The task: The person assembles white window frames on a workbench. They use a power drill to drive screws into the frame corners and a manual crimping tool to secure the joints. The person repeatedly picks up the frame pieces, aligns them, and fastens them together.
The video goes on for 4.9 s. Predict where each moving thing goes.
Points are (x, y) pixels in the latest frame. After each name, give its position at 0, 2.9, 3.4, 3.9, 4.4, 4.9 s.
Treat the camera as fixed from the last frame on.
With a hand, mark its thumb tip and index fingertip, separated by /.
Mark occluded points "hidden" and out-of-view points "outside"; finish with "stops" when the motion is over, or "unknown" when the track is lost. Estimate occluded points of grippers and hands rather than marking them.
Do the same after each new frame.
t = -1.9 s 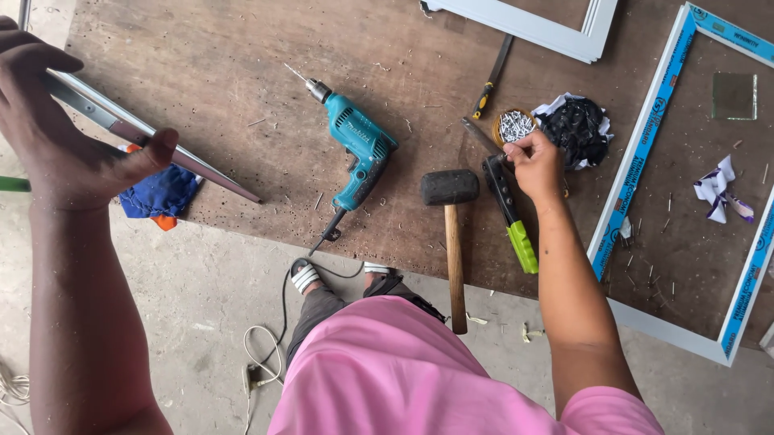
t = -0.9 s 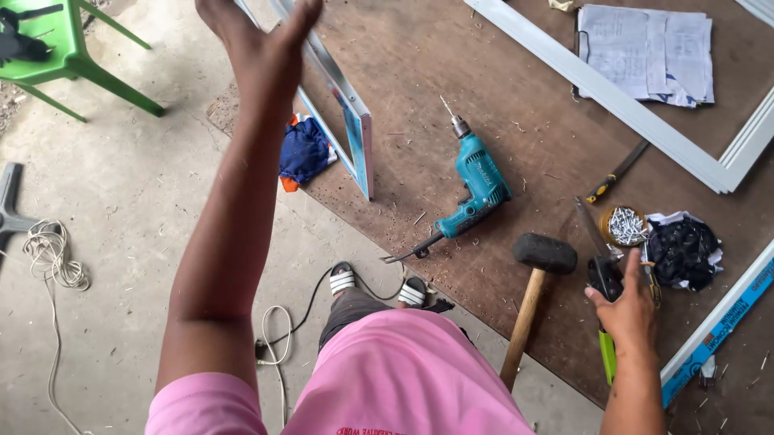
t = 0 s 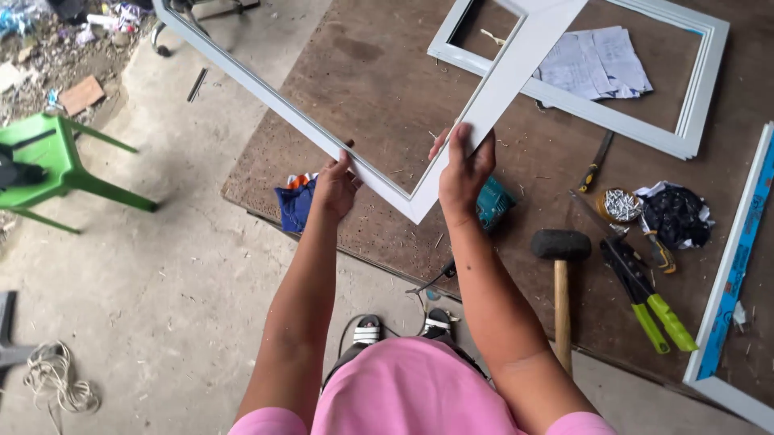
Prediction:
white window frame: (387, 109) (384, 178) (403, 174) (422, 171) (384, 110) (426, 123)
teal power drill: (491, 203) (491, 203) (491, 203) (491, 203) (491, 203) (533, 199)
rubber mallet with wooden handle: (561, 284) hidden (514, 267) (532, 208) (550, 231) (550, 231)
left hand: (346, 150)/(350, 149) (387, 185)/(388, 174) unknown

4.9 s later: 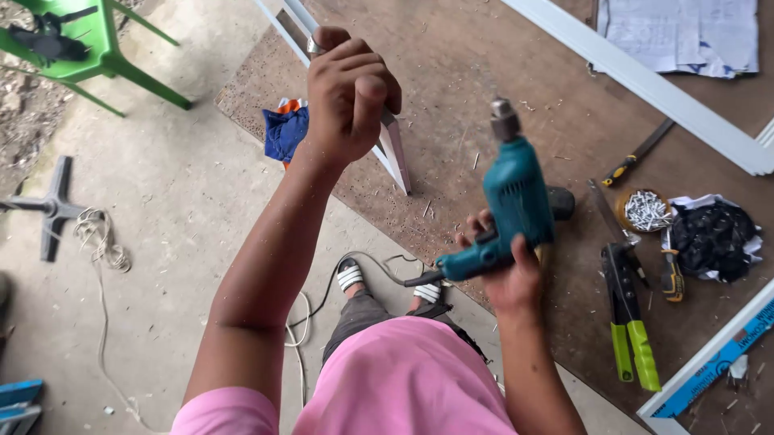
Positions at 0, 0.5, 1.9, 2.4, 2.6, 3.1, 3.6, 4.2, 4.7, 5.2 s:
white window frame: (339, 91) (363, 96) (370, 105) (371, 97) (371, 92) (371, 87) (360, 81) (385, 109) (362, 101) (329, 91)
teal power drill: (515, 199) (506, 303) (492, 299) (493, 296) (496, 294) (493, 284) (506, 296) (476, 188) stops
rubber mallet with wooden handle: (551, 230) (551, 230) (551, 230) (551, 230) (551, 230) (551, 230) (551, 230) (520, 239) (513, 242) (513, 242)
black riveting tool with green handles: (628, 317) (628, 317) (628, 317) (628, 317) (628, 317) (628, 317) (628, 317) (628, 317) (589, 273) (425, 204)
left hand: (372, 80)/(389, 117) (352, 90)/(374, 128) (350, 93)/(372, 131) (364, 82)/(376, 130) (366, 80)/(374, 128) (364, 80)/(376, 127) (364, 68)/(374, 114) (345, 50)/(366, 103) (367, 77)/(381, 103) (367, 67)/(383, 104)
right hand: (519, 242)/(492, 211) (500, 375)/(533, 309) (484, 376)/(526, 299) (477, 337)/(523, 300) (484, 333)/(529, 295) (483, 324)/(530, 282) (494, 337)/(543, 291) (535, 231)/(550, 223) (602, 275)/(574, 235) (397, 219)/(391, 209)

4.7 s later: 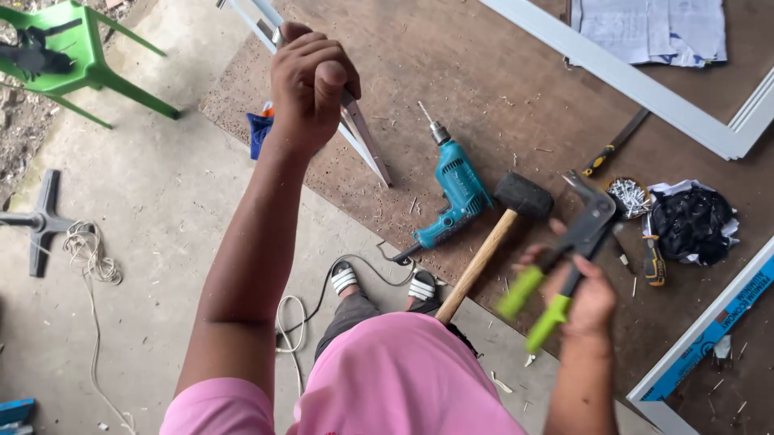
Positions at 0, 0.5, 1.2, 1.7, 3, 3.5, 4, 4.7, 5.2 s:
white window frame: (333, 97) (301, 89) (271, 68) (258, 57) (255, 41) (245, 41) (245, 46) (241, 44) (260, 45)
black riveting tool with green handles: (566, 260) (402, 196) (405, 177) (410, 168) (407, 174) (394, 175) (407, 176) (411, 172) (443, 156)
left hand: (334, 72)/(353, 99) (334, 63)/(356, 101) (344, 63)/(353, 97) (340, 64)/(342, 95) (332, 40)/(346, 82) (332, 41)/(343, 81) (328, 34)/(341, 78) (331, 44)/(340, 77) (355, 35)/(367, 63)
right hand: (579, 262)/(553, 225) (377, 213)/(371, 205) (376, 195)/(386, 190) (405, 181)/(415, 175) (389, 198)/(400, 173) (360, 197)/(365, 184) (388, 202)/(402, 174) (398, 201)/(420, 179) (425, 184)/(460, 180)

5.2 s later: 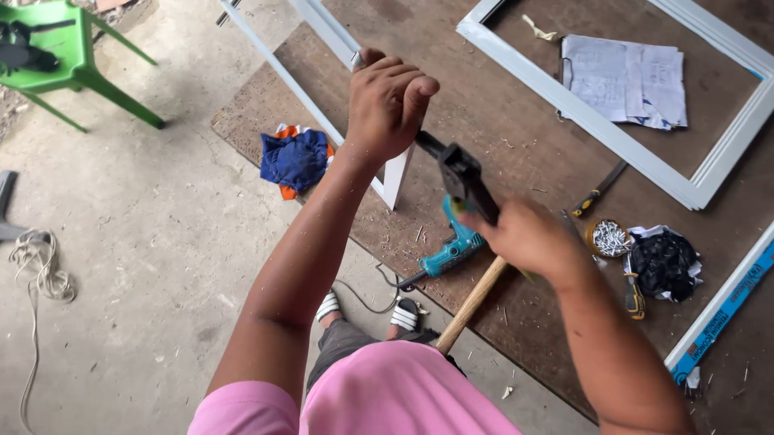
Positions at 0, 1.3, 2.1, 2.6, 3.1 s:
white window frame: (333, 79) (384, 116) (397, 122) (407, 121) (414, 122)
black riveting tool with green handles: (469, 190) (637, 333) (559, 299) stops
small silver rivet: hidden hidden hidden (620, 234) (583, 241)
left hand: (429, 81)/(421, 103) (388, 76)/(392, 115) (383, 57)/(389, 109) (402, 53)/(395, 110) (407, 46)/(400, 105)
right hand: (456, 214)/(481, 213) (680, 352)/(634, 295) (616, 254)/(608, 251) (617, 238)/(619, 231) (592, 239)/(586, 237)

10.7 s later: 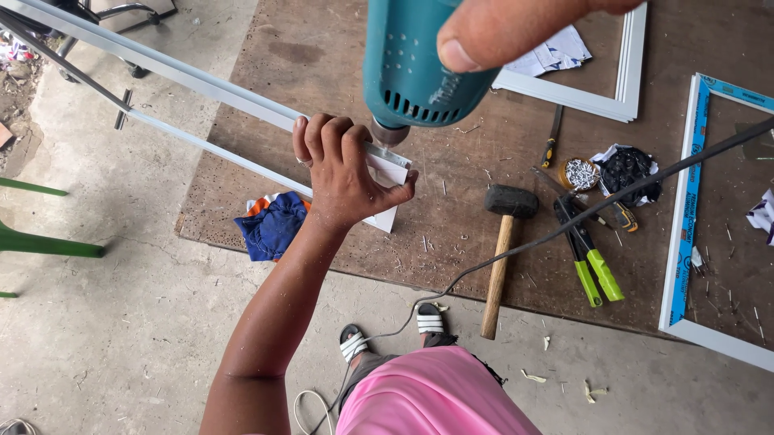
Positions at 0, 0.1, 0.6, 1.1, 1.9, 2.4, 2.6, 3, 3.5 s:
white window frame: (242, 121) (241, 122) (236, 122) (248, 144) (240, 121) (248, 119) (245, 108) (232, 108) (225, 109)
teal power drill: hidden hidden hidden (474, 151) (445, 200) stops
black riveting tool with green handles: (585, 250) (585, 250) (585, 250) (585, 250) (587, 245) (583, 199) (557, 142) (474, 174) (470, 169)
left hand: (416, 175)/(366, 142) (417, 174)/(364, 139) (419, 183)/(364, 139) (407, 183)/(354, 144) (401, 196)/(342, 135) (392, 194)/(344, 138) (401, 177)/(348, 118) (410, 179)/(352, 116) (408, 184)/(352, 121)

